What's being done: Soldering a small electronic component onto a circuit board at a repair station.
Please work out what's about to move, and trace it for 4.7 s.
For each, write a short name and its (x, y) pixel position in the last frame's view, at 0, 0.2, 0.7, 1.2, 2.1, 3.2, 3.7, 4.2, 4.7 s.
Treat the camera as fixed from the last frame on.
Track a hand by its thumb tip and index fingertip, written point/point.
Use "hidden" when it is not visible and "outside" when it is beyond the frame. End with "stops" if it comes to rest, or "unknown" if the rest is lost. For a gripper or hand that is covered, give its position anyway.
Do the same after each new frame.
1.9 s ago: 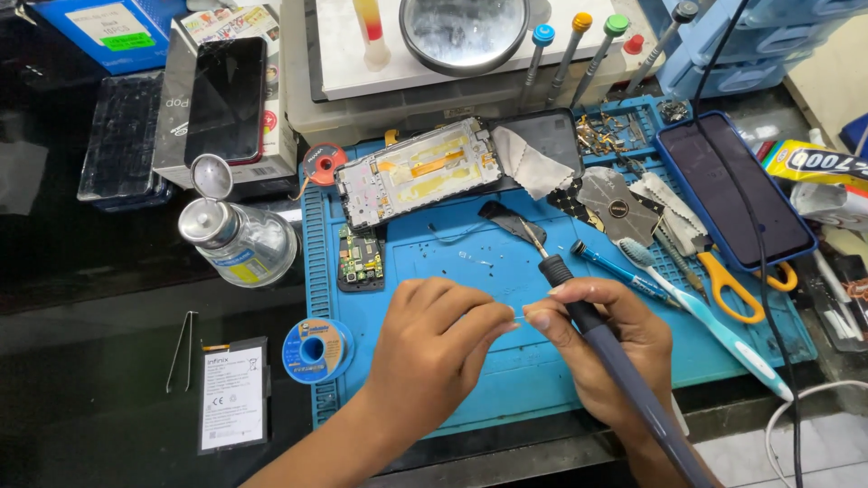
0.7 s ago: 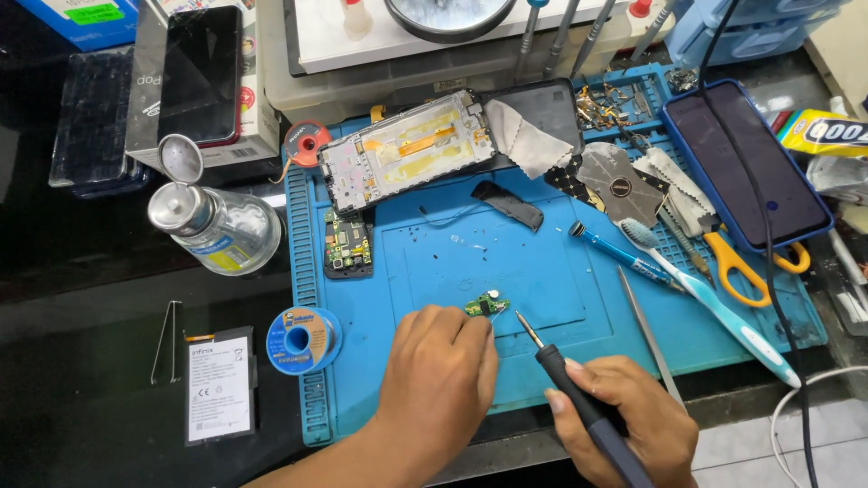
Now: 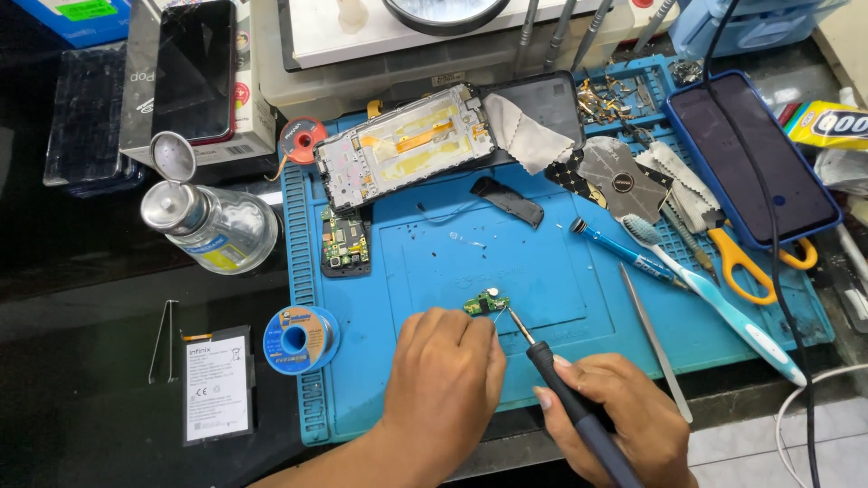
right hand: (540, 389)/(563, 368) (540, 389)/(563, 368) (538, 391)/(561, 366) (539, 391)/(562, 368) (536, 390)/(555, 366) (530, 394)/(543, 374) (527, 392)/(533, 371) (530, 393)/(540, 373) (525, 396)/(538, 378)

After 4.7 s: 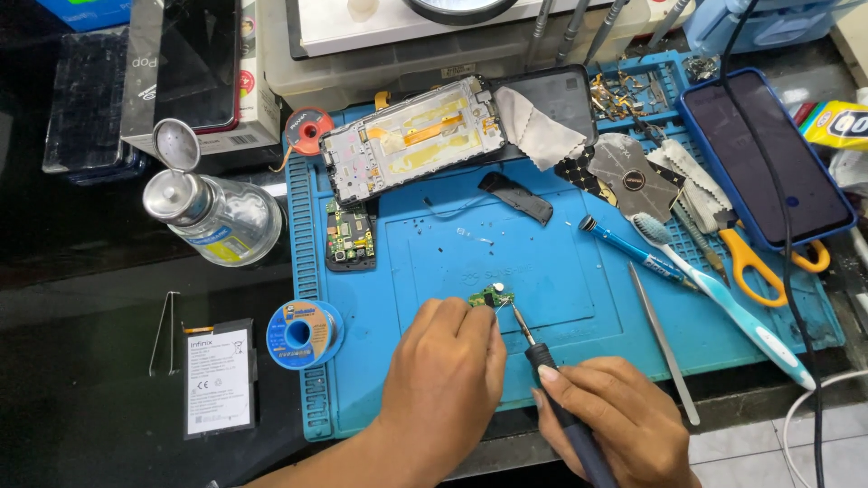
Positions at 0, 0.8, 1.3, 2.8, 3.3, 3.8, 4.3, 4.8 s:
left hand: (493, 325)/(483, 350) (492, 328)/(481, 348) (493, 328)/(482, 348) (490, 325)/(480, 344) (491, 325)/(480, 345) (490, 322)/(478, 343) (447, 334)/(474, 315) (460, 319)/(476, 306)

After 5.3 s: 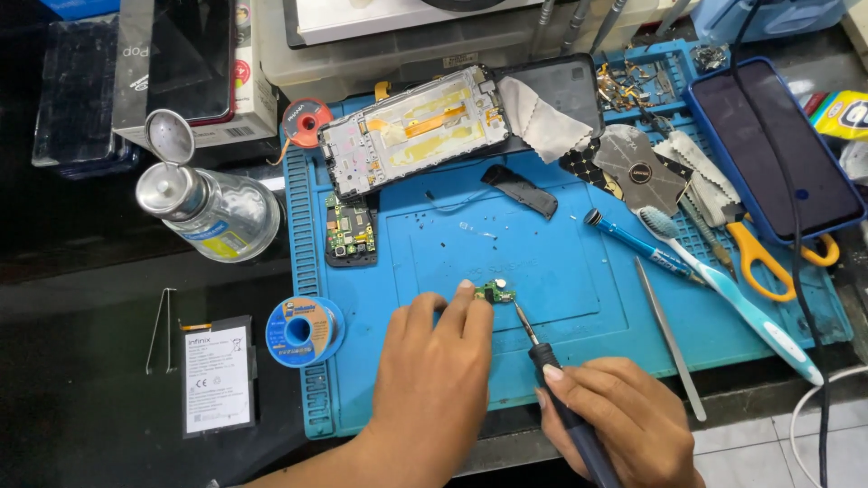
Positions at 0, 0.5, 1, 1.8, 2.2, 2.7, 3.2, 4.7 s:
left hand: (451, 351)/(475, 322) (466, 343)/(477, 338) (466, 343)/(477, 340) (465, 346)/(477, 336) (465, 349)/(479, 337) (466, 347)/(478, 333) (465, 348)/(478, 334) (459, 338)/(476, 321)

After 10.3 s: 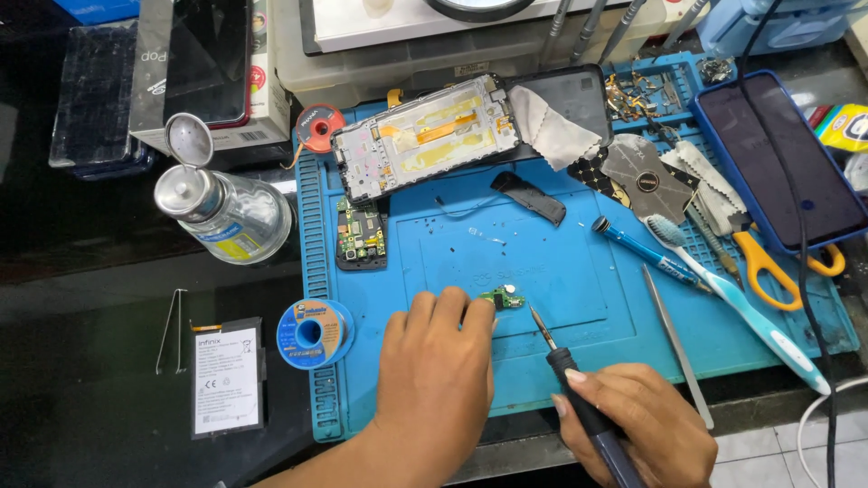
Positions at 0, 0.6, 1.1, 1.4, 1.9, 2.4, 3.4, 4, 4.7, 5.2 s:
soldering iron with dark handle: (587, 407) (604, 397) (596, 400) (588, 400) (572, 399) (568, 400) (565, 401) (563, 404) (565, 406) (571, 404)
left hand: (466, 336)/(478, 331) (456, 347)/(481, 327) (444, 349)/(479, 318) (458, 341)/(481, 338) (486, 323)/(484, 341) (487, 321)/(484, 341) (485, 320)/(483, 342) (485, 319)/(485, 321) (461, 327)/(474, 323) (470, 334)/(485, 332)
right hand: (557, 403)/(570, 374) (569, 387)/(589, 351) (560, 393)/(579, 359) (557, 394)/(574, 365) (539, 392)/(556, 362) (537, 393)/(551, 365) (538, 389)/(546, 373) (533, 393)/(546, 374) (534, 395)/(548, 377) (544, 390)/(555, 374)

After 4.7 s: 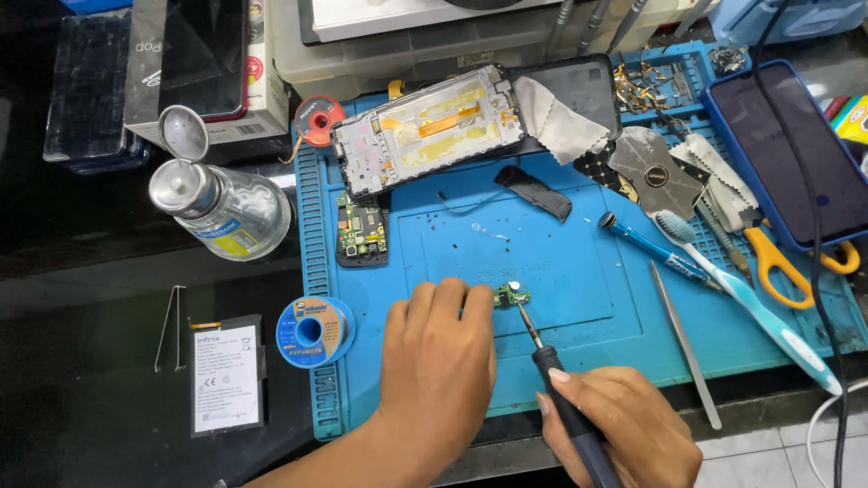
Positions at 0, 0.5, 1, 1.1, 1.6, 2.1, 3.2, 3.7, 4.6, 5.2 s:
soldering iron with dark handle: (570, 405) (575, 404) (588, 404) (587, 404) (580, 404) (576, 406) stops
left hand: (463, 324)/(476, 320) (472, 331)/(487, 329) (474, 330)/(487, 325) (468, 333)/(488, 324) (464, 335)/(485, 326) (464, 335)/(499, 297) (461, 322)/(499, 279) stops
right hand: (538, 395)/(552, 376) (548, 389)/(559, 373) (559, 390)/(574, 375) (558, 389)/(575, 375) (552, 385)/(567, 368) (545, 387)/(561, 374) (537, 388)/(546, 380) (543, 387)/(559, 380) (540, 389)/(558, 386) (541, 388)/(557, 389)

